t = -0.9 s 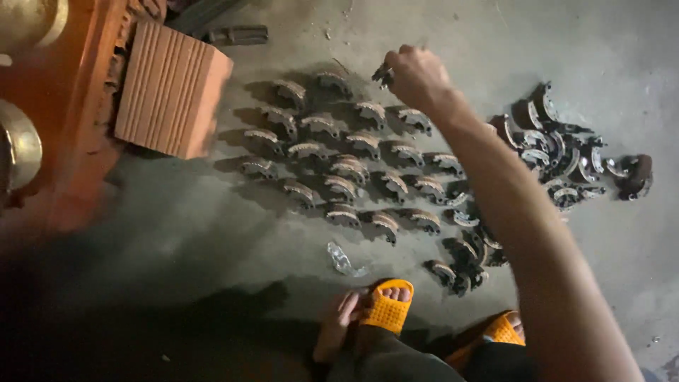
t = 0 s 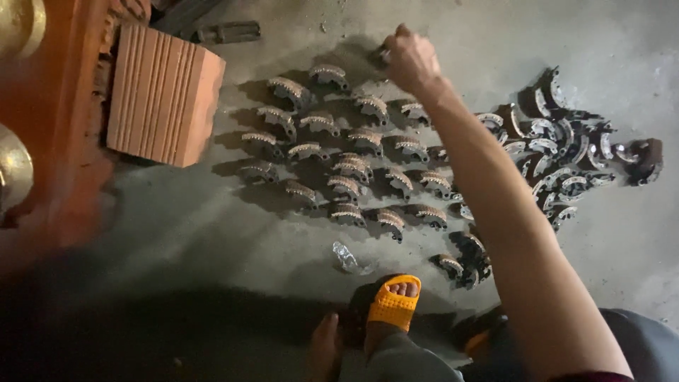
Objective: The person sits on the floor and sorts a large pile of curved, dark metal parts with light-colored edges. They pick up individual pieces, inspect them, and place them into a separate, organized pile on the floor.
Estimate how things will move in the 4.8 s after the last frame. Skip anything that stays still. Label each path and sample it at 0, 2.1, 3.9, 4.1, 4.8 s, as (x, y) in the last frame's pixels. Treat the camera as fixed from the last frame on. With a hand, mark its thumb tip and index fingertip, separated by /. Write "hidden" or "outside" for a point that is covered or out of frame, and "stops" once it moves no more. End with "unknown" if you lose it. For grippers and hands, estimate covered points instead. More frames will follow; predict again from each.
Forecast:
curved brake shoe with pale lining: (388, 55) (366, 104) stops
dark curved brake shoe: hidden (588, 354) (650, 377) (609, 364) (557, 308)
left hand: (333, 316)/(347, 323) (471, 290)/(472, 292) (408, 306)/(407, 306) (521, 316)/(517, 318) (508, 311)/(511, 311)
right hand: (390, 58)/(389, 51) (602, 360)/(609, 347) (665, 379)/(652, 370) (616, 365)/(612, 359) (548, 305)/(550, 298)

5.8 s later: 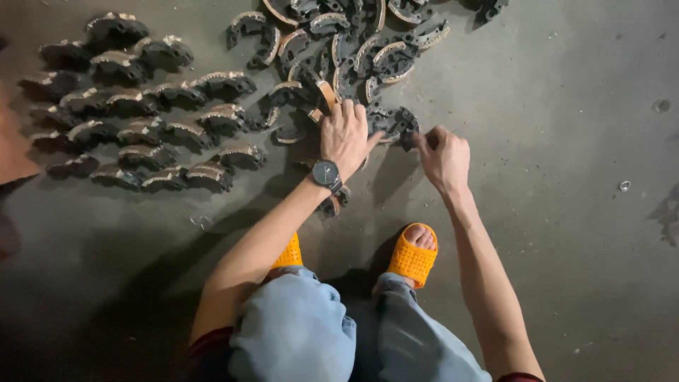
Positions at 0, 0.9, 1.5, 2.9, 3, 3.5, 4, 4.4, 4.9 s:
curved brake shoe with tan lining: (416, 139) (439, 99) (497, 101) stops
gray curved brake shoe: hidden (342, 176) (338, 179) (290, 198) (291, 198) (283, 204) (265, 207) (277, 207) (267, 205)
left hand: (379, 135)/(358, 117) (345, 183)/(345, 164) (345, 184)/(342, 169) (290, 207)/(291, 198) (292, 206)/(292, 197) (289, 210)/(284, 197) (271, 215)/(267, 204) (283, 217)/(280, 201) (273, 213)/(268, 196)
right hand: (418, 136)/(427, 144) (446, 97)/(440, 94) (384, 142)/(384, 130) (364, 176)/(375, 176) (347, 181)/(353, 171) (352, 179)/(360, 176) (347, 169)/(354, 151) (347, 180)/(360, 169) (347, 214)/(349, 209)

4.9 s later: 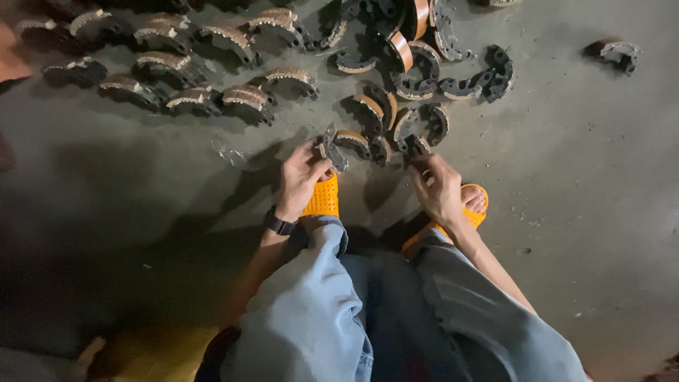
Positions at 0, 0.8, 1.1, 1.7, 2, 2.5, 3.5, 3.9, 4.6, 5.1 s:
gray curved brake shoe: (331, 151) (389, 185) (411, 201) (399, 182) (434, 162) (621, 60) stops
curved brake shoe with pale edge: (353, 142) (353, 142) (357, 142) (352, 156) (397, 163) (396, 164) (477, 154) (592, 74) stops
dark curved brake shoe: hidden hidden hidden hidden hidden hidden (437, 122) (437, 122) (448, 123) outside
left hand: (331, 160)/(324, 140) (362, 159)/(366, 145) (347, 150)/(353, 132) (345, 164)/(345, 150) (399, 171)/(411, 157) (384, 155)/(387, 155) (390, 190)/(374, 172) (398, 178)/(382, 167) (339, 148)/(339, 131) (373, 130)/(377, 117)
right hand: (410, 169)/(413, 163) (403, 188)/(403, 172) (424, 196)/(414, 187) (393, 185)/(395, 178) (437, 168)/(441, 152) (637, 73)/(641, 74) (472, 162)/(483, 149) (591, 74)/(619, 68) (462, 135)/(463, 126) (637, 73)/(667, 50)

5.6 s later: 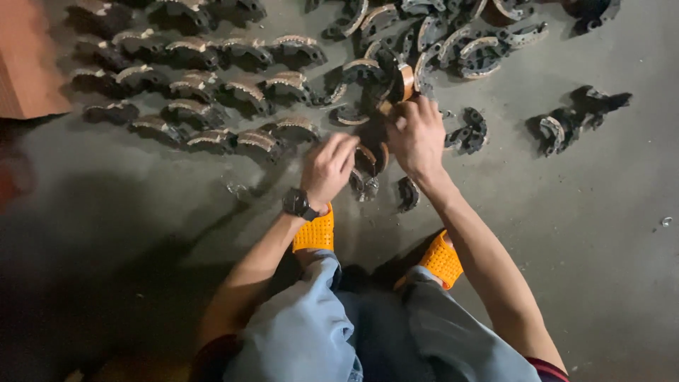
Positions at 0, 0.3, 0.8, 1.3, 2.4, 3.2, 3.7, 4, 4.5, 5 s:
brake shoe with orange lining: (390, 109) (426, 151) (422, 168) (419, 162) hidden hidden hidden hidden hidden hidden
gray brake shoe with tan edge: (351, 117) (348, 115) (378, 162) (386, 181) hidden hidden hidden hidden hidden hidden
dark curved brake shoe: hidden hidden hidden hidden (444, 151) (420, 161) (428, 138) hidden hidden hidden
gray curved brake shoe: hidden hidden hidden hidden (372, 92) (363, 165) (363, 137) (364, 139) (372, 142) (390, 194)
left hand: (352, 150)/(358, 141) (359, 123)/(367, 112) (371, 155)/(378, 152) (380, 191)/(390, 177) (362, 97)/(368, 73) (369, 171)/(363, 150) (376, 162)/(368, 135) (374, 164)/(369, 135) (380, 162)/(378, 142) (392, 204)/(396, 199)
right hand: (395, 119)/(399, 112) (428, 161)/(427, 145) (434, 168)/(409, 162) (423, 144)/(429, 141) (450, 146)/(434, 124) (402, 163)/(421, 155) (416, 133)/(425, 118) (412, 86)/(436, 60) (430, 98)/(442, 88) (450, 74)/(455, 67)

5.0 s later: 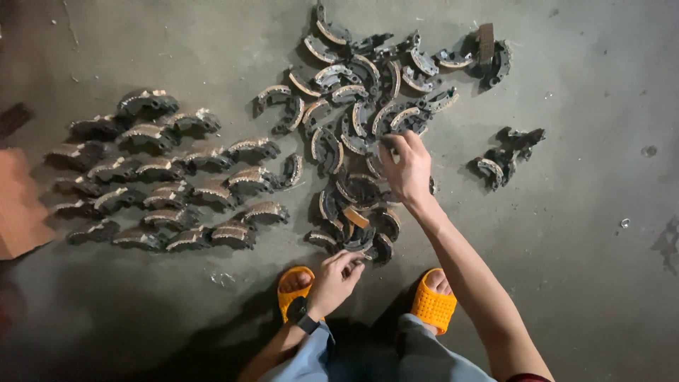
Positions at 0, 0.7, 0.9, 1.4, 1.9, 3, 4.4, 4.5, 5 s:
curved brake shoe with pale edge: hidden hidden (348, 64) (362, 74) (520, 81) (552, 169) stops
gray curved brake shoe: (423, 60) (423, 60) (423, 60) (423, 60) (423, 60) (426, 58) (518, 188) stops
brake shoe with brown lining: (486, 44) (486, 44) (486, 44) (486, 44) (486, 44) (486, 44) (517, 44) (487, 52) (440, 96)
left hand: (361, 266)/(365, 258) (353, 261)/(354, 256) (345, 257)/(348, 254) (342, 257)/(344, 255) (347, 258)/(349, 249) (355, 268)/(356, 259) (355, 263)/(357, 256) stops
right hand: (382, 144)/(385, 138) (340, 93)/(334, 73) (345, 83)/(328, 70) (340, 109)/(351, 86) (489, 107)/(511, 82) (408, 72)/(426, 47) (533, 49)/(520, 29) (487, 54)/(484, 42) (433, 95)/(427, 79)

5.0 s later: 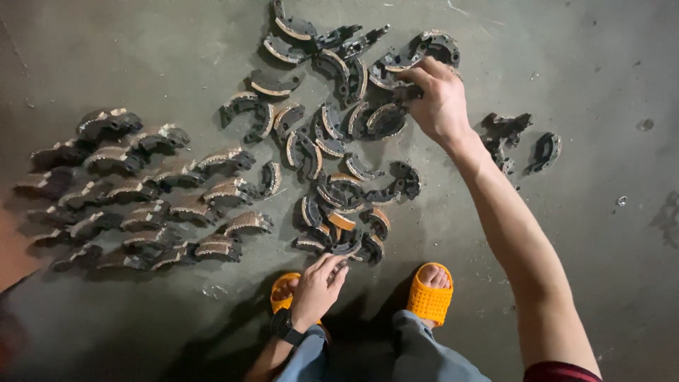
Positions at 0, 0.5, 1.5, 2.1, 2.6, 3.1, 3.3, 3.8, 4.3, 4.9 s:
gray curved brake shoe: (348, 250) (345, 254) (343, 253) (345, 249) (348, 254) (344, 259) (341, 254) (312, 273) (310, 267) (310, 276)
brake shoe with brown lining: (414, 89) (417, 112) hidden hidden hidden hidden hidden hidden hidden hidden
dark curved brake shoe: hidden hidden (363, 79) (397, 59) (614, 168) (573, 113) hidden hidden hidden hidden
curved brake shoe with pale edge: (293, 24) (293, 24) (293, 24) (293, 24) (293, 24) (293, 24) (293, 24) (291, 5) (294, 21) (311, 82)
left hand: (345, 269)/(346, 259) (344, 274)/(345, 264) (339, 273)/(339, 264) (336, 265)/(337, 257) (348, 276)/(351, 265) (346, 275)/(347, 266) (343, 274)/(344, 267) (314, 276)/(318, 273) (313, 269)/(320, 263) (313, 281)/(317, 275)
right hand: (407, 87)/(398, 71) (436, 124)/(427, 93) (356, 90)/(365, 74) (382, 59)/(386, 51) (653, 154)/(632, 145) (555, 111)/(562, 100) (416, 63)/(419, 52) (264, 19)/outside (274, 49)/(273, 26) (293, 98)/(291, 86)

